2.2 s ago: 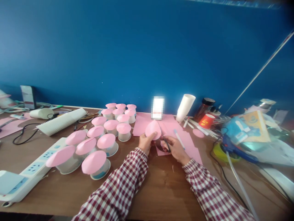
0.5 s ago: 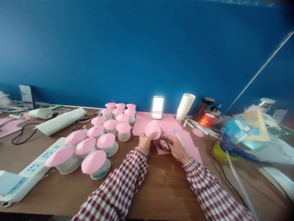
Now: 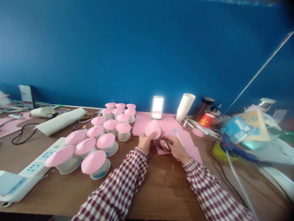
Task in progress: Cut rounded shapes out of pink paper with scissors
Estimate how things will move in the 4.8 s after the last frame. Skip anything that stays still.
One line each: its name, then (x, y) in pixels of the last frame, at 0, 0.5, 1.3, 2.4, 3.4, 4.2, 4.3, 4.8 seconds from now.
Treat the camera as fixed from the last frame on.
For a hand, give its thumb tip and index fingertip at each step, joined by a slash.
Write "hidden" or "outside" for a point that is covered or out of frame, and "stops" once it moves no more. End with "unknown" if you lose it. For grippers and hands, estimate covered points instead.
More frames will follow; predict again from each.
pink paper piece with rounded outline: (153, 129) (153, 129) (155, 131) (157, 133) (154, 128) (154, 127) (155, 127) (148, 125)
dark-handled scissors: (164, 140) (164, 139) (166, 140) (184, 129) (174, 134) (168, 137) (168, 137) (163, 136)
left hand: (157, 131)/(155, 132) (156, 131)/(154, 132) (159, 134)/(157, 134) (159, 135)/(162, 133) (155, 131)/(152, 128) (156, 132)/(153, 132) (154, 131)/(152, 131) (148, 129)/(148, 129)
right hand: (162, 141)/(160, 139) (162, 141)/(160, 139) (163, 141)/(162, 141) (189, 126)/(179, 126) (172, 135)/(167, 130) (164, 140)/(164, 133) (164, 140)/(165, 132) (166, 141)/(165, 129)

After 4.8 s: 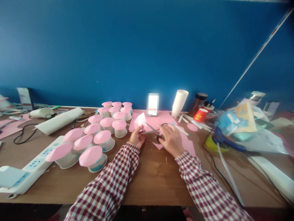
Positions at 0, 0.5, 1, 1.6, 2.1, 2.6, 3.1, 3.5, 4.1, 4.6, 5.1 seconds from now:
pink paper piece with rounded outline: (142, 122) (143, 122) (147, 124) stops
left hand: (143, 126)/(142, 125) (144, 126)/(144, 126) (146, 126)/(145, 127) (148, 126)/(146, 127) (148, 126)/(146, 128) (148, 126)/(146, 127) (148, 127)/(146, 128) (148, 127)/(146, 127) (149, 127)/(147, 128) stops
right hand: (159, 135)/(158, 125) (158, 137)/(157, 126) (156, 135)/(156, 129) (154, 136)/(153, 132) stops

